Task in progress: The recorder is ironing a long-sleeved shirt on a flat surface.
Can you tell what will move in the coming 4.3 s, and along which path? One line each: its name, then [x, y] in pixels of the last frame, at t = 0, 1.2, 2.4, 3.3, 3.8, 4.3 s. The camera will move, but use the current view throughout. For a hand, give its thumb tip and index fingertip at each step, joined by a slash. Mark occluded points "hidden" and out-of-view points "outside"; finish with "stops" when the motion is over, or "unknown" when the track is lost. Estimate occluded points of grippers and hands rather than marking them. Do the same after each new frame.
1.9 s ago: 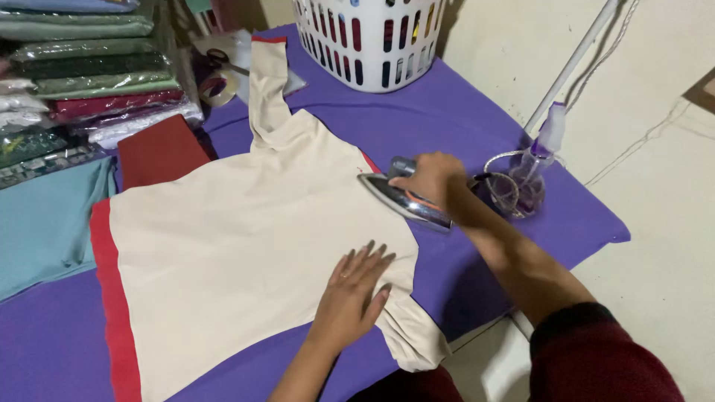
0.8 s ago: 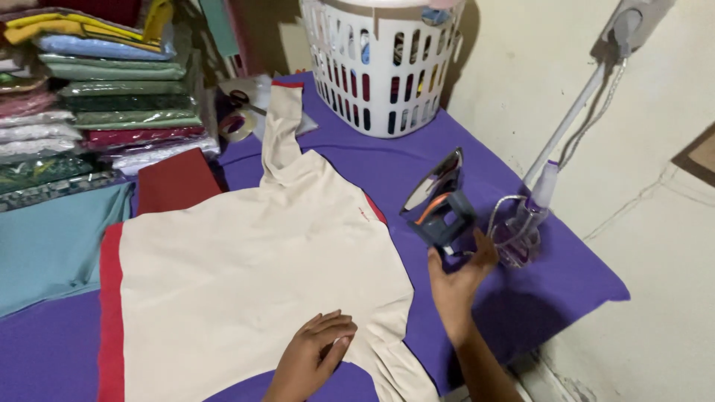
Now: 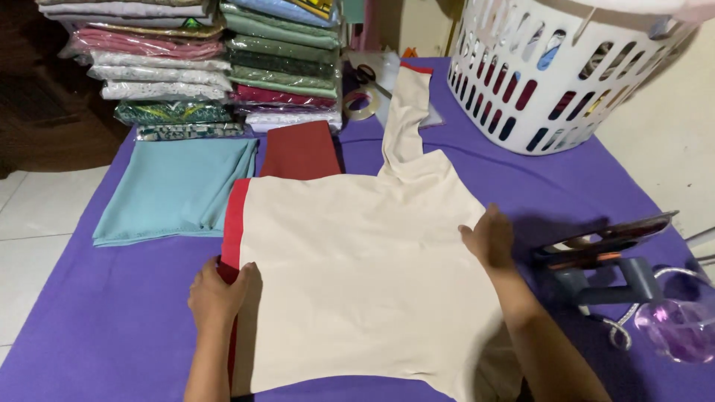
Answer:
cream long-sleeved shirt with red trim: [363, 274] [341, 236] [276, 193] [318, 227] [334, 219] [326, 206]
left hand: [250, 266]/[214, 257] [236, 271]/[192, 261] [203, 151]/[204, 151] [339, 346]/[339, 316] [373, 252]/[368, 244] [386, 250]/[380, 251]
right hand: [463, 225]/[487, 207] [444, 343]/[470, 331] [339, 132]/[341, 125] [470, 313]/[485, 318] [448, 217]/[452, 208] [438, 324]/[453, 322]

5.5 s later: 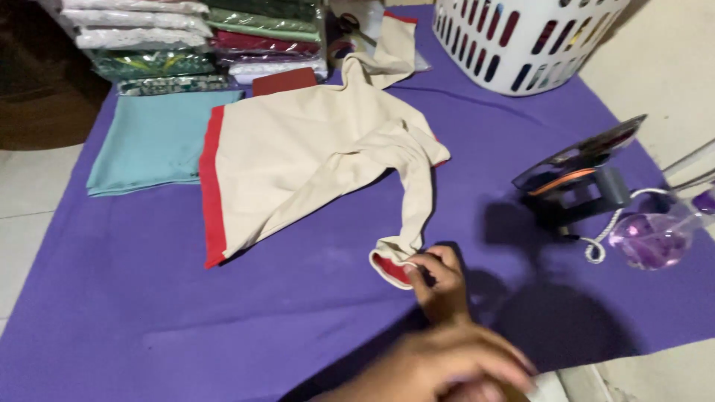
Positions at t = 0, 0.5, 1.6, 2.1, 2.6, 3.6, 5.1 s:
cream long-sleeved shirt with red trim: [313, 145] [335, 141] [343, 135] [340, 131] [342, 125] [338, 134] [336, 133]
left hand: [495, 396]/[505, 387] outside [402, 276]/[401, 264] [396, 280]/[398, 276] [408, 298]/[397, 294] [411, 317]/[425, 287] [390, 200]/[392, 202]
right hand: [410, 268]/[413, 260] [429, 283]/[442, 261] [435, 291]/[430, 277] [437, 271]/[433, 260] [406, 297]/[416, 287] [459, 325]/[442, 292] [428, 199]/[426, 204]

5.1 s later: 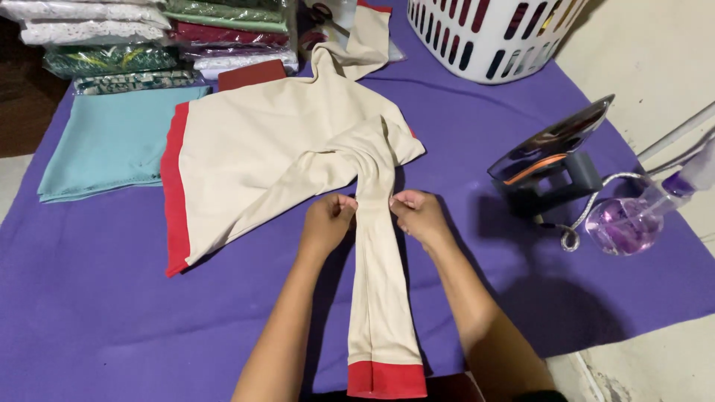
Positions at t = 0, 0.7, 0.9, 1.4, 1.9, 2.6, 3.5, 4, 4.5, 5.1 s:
cream long-sleeved shirt with red trim: [290, 140] [287, 139] [288, 133] [288, 132] [281, 138] [287, 147] [275, 148] [276, 143] [266, 142] [271, 141]
left hand: [352, 205]/[354, 207] [338, 154]/[325, 147] [363, 207]/[348, 206] [369, 244]/[362, 228] [344, 248]/[337, 237] [328, 234]/[324, 230] [333, 170]/[337, 170] [317, 169]/[312, 162] [313, 174]/[301, 164] [318, 208]/[304, 205]
right hand: [390, 200]/[390, 206] [409, 158]/[409, 150] [395, 240]/[402, 238] [375, 281]/[397, 242] [387, 253]/[387, 229] [365, 205]/[374, 203] [371, 197]/[364, 191] [376, 207]/[390, 198] [357, 274]/[344, 261] [377, 213]/[384, 217]

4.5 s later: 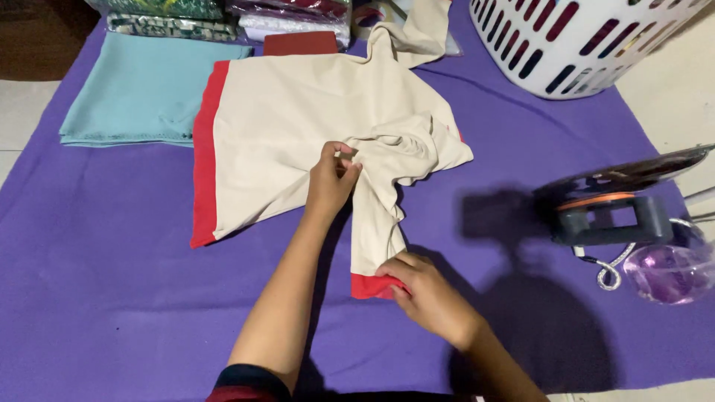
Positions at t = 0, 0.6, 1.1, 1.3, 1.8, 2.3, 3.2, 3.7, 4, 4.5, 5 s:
left hand: [359, 167]/[348, 153] [357, 204]/[342, 197] [374, 218]/[362, 222] [378, 220]/[366, 219] [374, 197]/[378, 199] [359, 186]/[351, 193] [335, 204]/[316, 191] [333, 244]/[319, 255] [330, 248]/[318, 259] [329, 248]/[317, 255] [331, 215]/[330, 214]
right hand: [395, 286]/[383, 271] [421, 222]/[427, 227] [412, 190]/[412, 198] [420, 185]/[411, 190] [410, 185]/[386, 188] [403, 195]/[406, 204] [354, 274]/[347, 258] [353, 267]/[347, 263] [379, 229]/[387, 230] [370, 236]/[373, 233] [363, 246]/[368, 250]

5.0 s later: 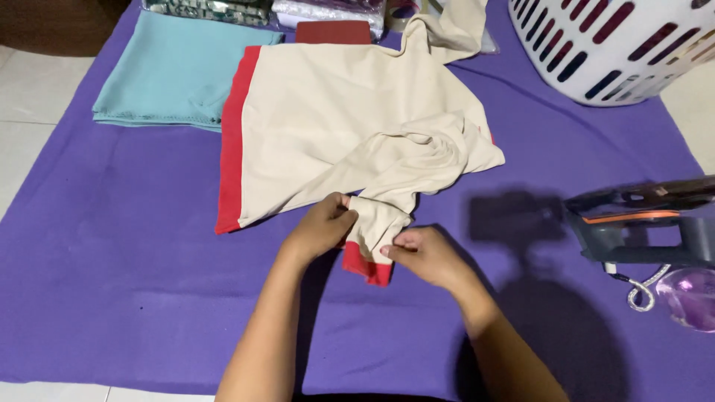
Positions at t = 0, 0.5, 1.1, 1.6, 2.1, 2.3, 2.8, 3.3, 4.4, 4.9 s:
cream long-sleeved shirt with red trim: [349, 121] [344, 127] [356, 136] [355, 131] [354, 128] [351, 130] [349, 127] [350, 131] [355, 133] [336, 125]
left hand: [356, 214]/[354, 213] [356, 283]/[348, 273] [360, 340]/[343, 319] [334, 273]/[315, 244] [272, 270]/[267, 264] [265, 276]/[265, 266] [291, 259]/[296, 252] [293, 259]/[297, 253] [328, 313]/[304, 250] unknown
right hand: [387, 249]/[391, 253] [419, 226]/[415, 228] [427, 216]/[424, 218] [423, 210]/[432, 204] [347, 290]/[346, 279] [327, 314]/[320, 292] [325, 303]/[319, 289] [316, 317]/[309, 302] [405, 305]/[379, 279] [622, 250]/[672, 253]

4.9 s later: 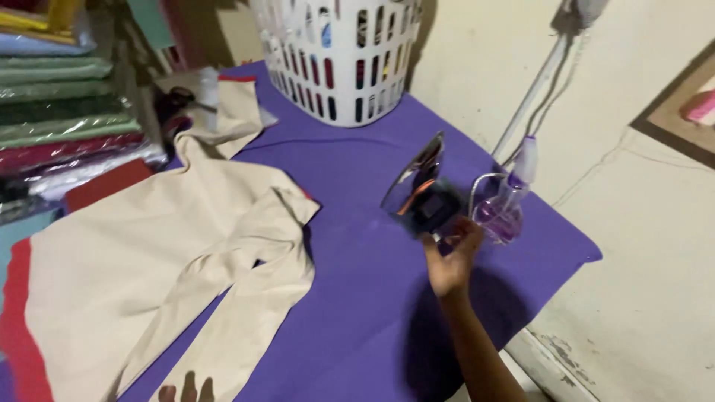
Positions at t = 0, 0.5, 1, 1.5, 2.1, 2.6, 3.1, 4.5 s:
grey and orange clothes iron: [425, 195] [394, 239] [227, 360] [203, 361] [197, 363] [258, 364] [209, 372] [220, 375]
right hand: [426, 237]/[452, 222] [405, 252]/[420, 246] [204, 372]/[218, 335] [175, 368]/[194, 334] [167, 370]/[188, 336] [236, 388]/[255, 354] [186, 372]/[205, 343] [205, 401]/[212, 356]

